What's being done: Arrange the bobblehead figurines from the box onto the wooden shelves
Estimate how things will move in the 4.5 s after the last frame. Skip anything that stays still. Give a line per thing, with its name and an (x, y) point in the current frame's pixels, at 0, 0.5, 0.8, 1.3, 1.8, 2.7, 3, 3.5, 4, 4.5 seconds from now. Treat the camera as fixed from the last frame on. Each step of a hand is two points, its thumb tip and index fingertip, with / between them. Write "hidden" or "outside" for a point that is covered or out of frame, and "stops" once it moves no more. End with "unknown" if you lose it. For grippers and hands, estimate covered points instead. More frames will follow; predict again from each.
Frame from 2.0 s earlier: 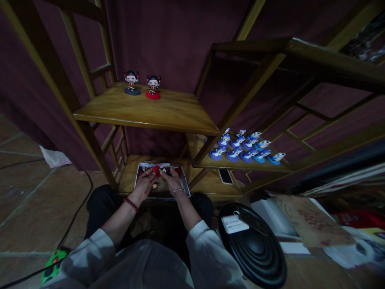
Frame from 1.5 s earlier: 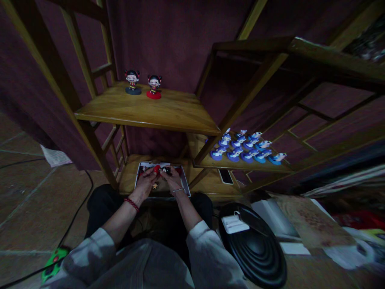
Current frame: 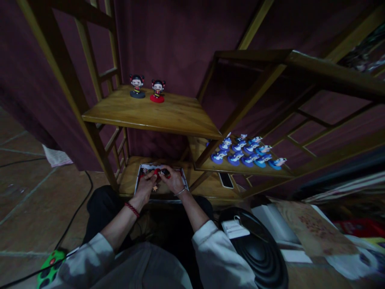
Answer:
left hand: (158, 174)/(159, 171) (158, 176)/(159, 173) (159, 176)/(159, 173) (160, 177)/(160, 176) (159, 176)/(160, 174) (158, 173)/(159, 170) (159, 171)/(159, 168) (161, 172)/(160, 169) (164, 171)/(163, 168) (167, 173)/(166, 164)
right hand: (162, 174)/(160, 170) (162, 175)/(159, 172) (160, 175)/(160, 174) (161, 178)/(159, 175) (161, 176)/(160, 174) (161, 174)/(159, 165) (162, 172)/(160, 162) (162, 171)/(160, 163) (165, 170)/(163, 159) (164, 171)/(164, 152)

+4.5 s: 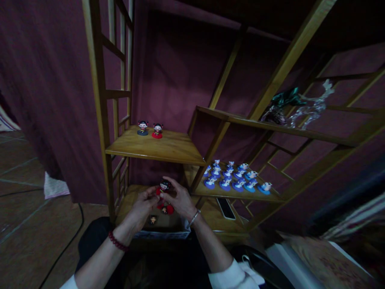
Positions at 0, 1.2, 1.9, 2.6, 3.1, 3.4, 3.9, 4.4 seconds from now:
black-haired bobblehead figurine with red base: (162, 189) (169, 158) (170, 137) (171, 132) stops
left hand: (164, 194)/(163, 187) (170, 171)/(168, 159) (166, 152)/(167, 139) (179, 150)/(173, 143) (186, 150)/(175, 142) stops
right hand: (161, 194)/(162, 177) (168, 173)/(167, 147) (169, 148)/(167, 127) (169, 140)/(171, 119) (170, 138)/(176, 116) (172, 138)/(176, 117) stops

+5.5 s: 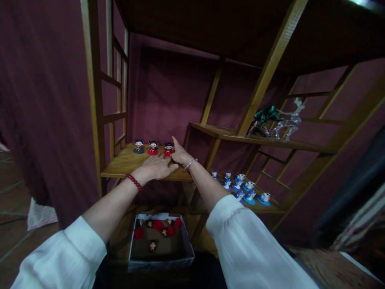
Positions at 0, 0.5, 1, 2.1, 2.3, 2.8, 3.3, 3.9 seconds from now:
left hand: (180, 165)/(172, 159) (178, 164)/(170, 162) (175, 166)/(175, 165) (165, 228)/(168, 225) (155, 238)/(157, 238) (146, 246)/(147, 248) (147, 247)/(148, 250) unknown
right hand: (168, 156)/(173, 137) (167, 156)/(174, 137) (174, 154)/(173, 141) (167, 216)/(157, 213) (168, 224)/(160, 221) (161, 244)/(156, 241) (157, 248)/(153, 246) (160, 251)/(155, 240)

